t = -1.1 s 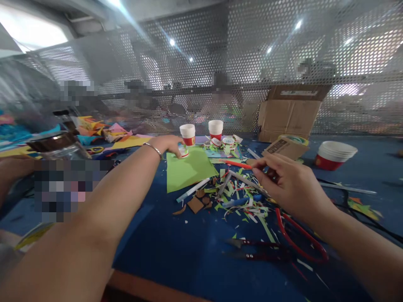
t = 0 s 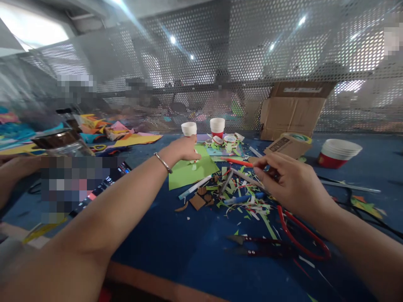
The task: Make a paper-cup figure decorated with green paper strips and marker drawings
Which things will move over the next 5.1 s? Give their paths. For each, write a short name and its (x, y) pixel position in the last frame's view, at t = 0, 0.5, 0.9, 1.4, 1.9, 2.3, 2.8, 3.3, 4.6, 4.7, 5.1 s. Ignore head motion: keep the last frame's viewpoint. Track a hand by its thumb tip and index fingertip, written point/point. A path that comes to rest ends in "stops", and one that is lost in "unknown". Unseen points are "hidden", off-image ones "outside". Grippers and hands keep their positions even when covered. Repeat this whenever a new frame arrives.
small white cut paper-cup piece: (190, 150) (190, 150) (191, 160) (193, 139) (221, 134) (251, 144) (257, 142) (226, 129) (230, 135) stops
cardboard piece with green paper strips: (181, 149) (183, 147) (188, 149) (197, 144) (237, 136) (276, 150) (279, 146) (230, 136) (232, 139) stops
left hand: (198, 160)/(196, 144) (192, 156)/(190, 149) (192, 164)/(193, 152) (201, 150)/(195, 130) (238, 139)/(225, 127) (268, 149)/(248, 132) (265, 150)/(252, 129) (225, 131)/(225, 123) (211, 136)/(210, 136) (212, 136)/(209, 133) (208, 135)/(206, 130)
right hand: (256, 169)/(257, 173) (256, 170)/(256, 172) (256, 170)/(255, 174) (255, 170)/(254, 174) (254, 166)/(255, 171) (251, 161)/(253, 164) (256, 158)/(258, 165) (259, 159)/(261, 161) (260, 164)/(257, 164) stops

